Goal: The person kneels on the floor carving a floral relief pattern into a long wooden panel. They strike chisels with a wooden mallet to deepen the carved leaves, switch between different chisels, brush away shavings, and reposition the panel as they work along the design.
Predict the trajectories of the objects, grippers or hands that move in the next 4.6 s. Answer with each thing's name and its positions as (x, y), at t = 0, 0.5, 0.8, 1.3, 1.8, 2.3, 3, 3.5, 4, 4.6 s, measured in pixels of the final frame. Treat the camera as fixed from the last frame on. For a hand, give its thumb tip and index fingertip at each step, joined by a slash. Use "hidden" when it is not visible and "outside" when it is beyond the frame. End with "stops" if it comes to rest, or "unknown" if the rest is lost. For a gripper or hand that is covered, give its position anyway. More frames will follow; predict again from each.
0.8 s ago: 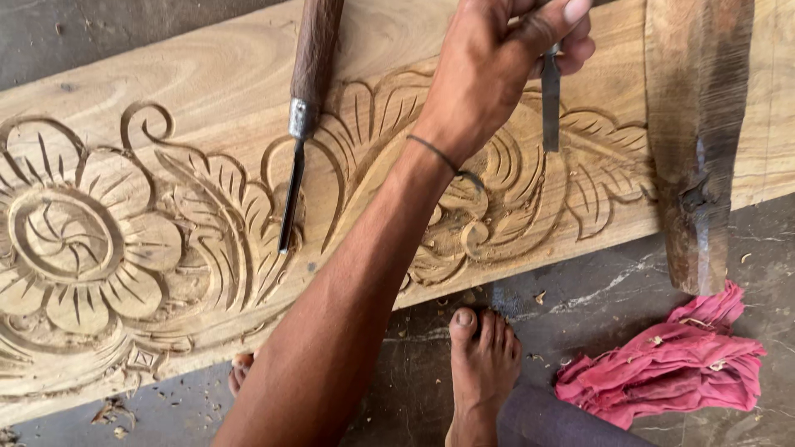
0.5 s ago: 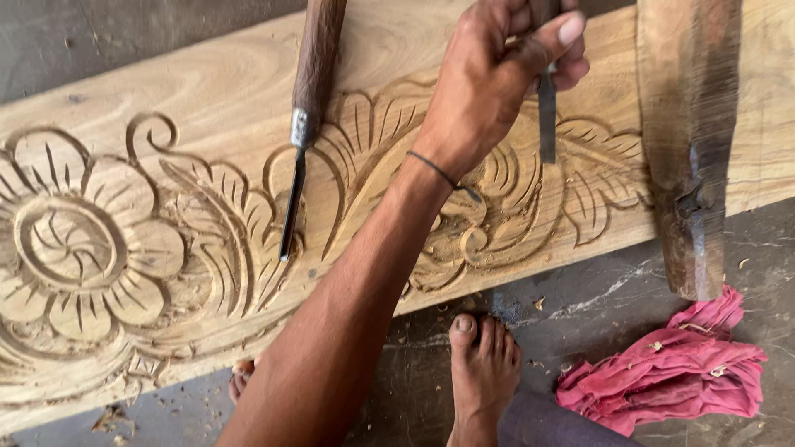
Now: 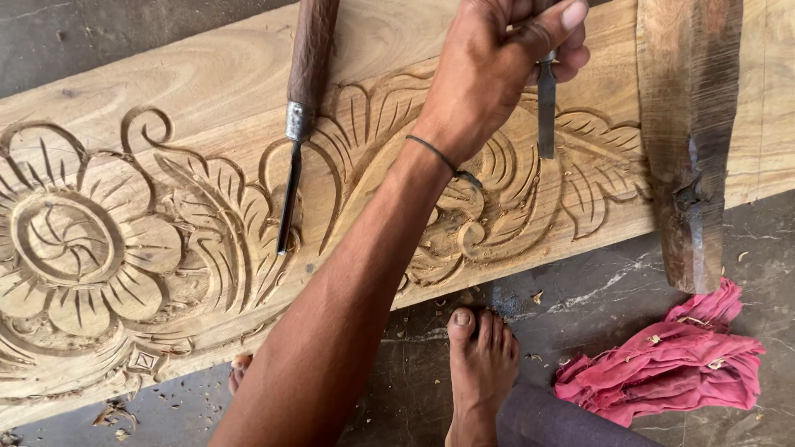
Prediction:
flat chisel with wooden handle: (547, 57) (556, 65) (560, 65) (562, 66) (570, 71) (554, 59) (562, 70) (558, 80) (564, 85) (561, 75)
left hand: (575, 6)/(564, 35) (599, 11)/(579, 31) (601, 11)/(585, 31) (603, 15)/(584, 40) (615, 18)/(596, 31) outside/(571, 21) (599, 20)/(584, 52) (603, 27)/(577, 63) (605, 38)/(582, 52) (594, 25)/(581, 49)

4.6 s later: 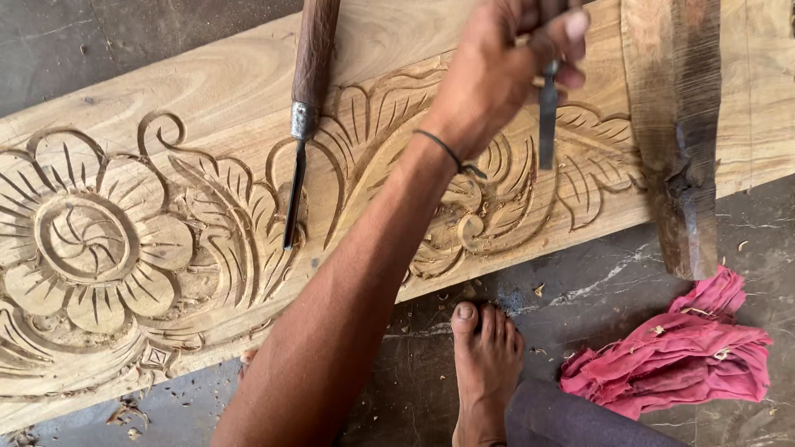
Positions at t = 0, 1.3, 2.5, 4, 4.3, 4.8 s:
flat chisel with wooden handle: (549, 67) (555, 68) (558, 79) (565, 87) (563, 91) (570, 101)
left hand: (577, 19)/(568, 43) (590, 22)/(567, 46) (593, 39)/(576, 46) (605, 44)/(586, 50) (609, 47)/(592, 48) (616, 62)/(601, 63)

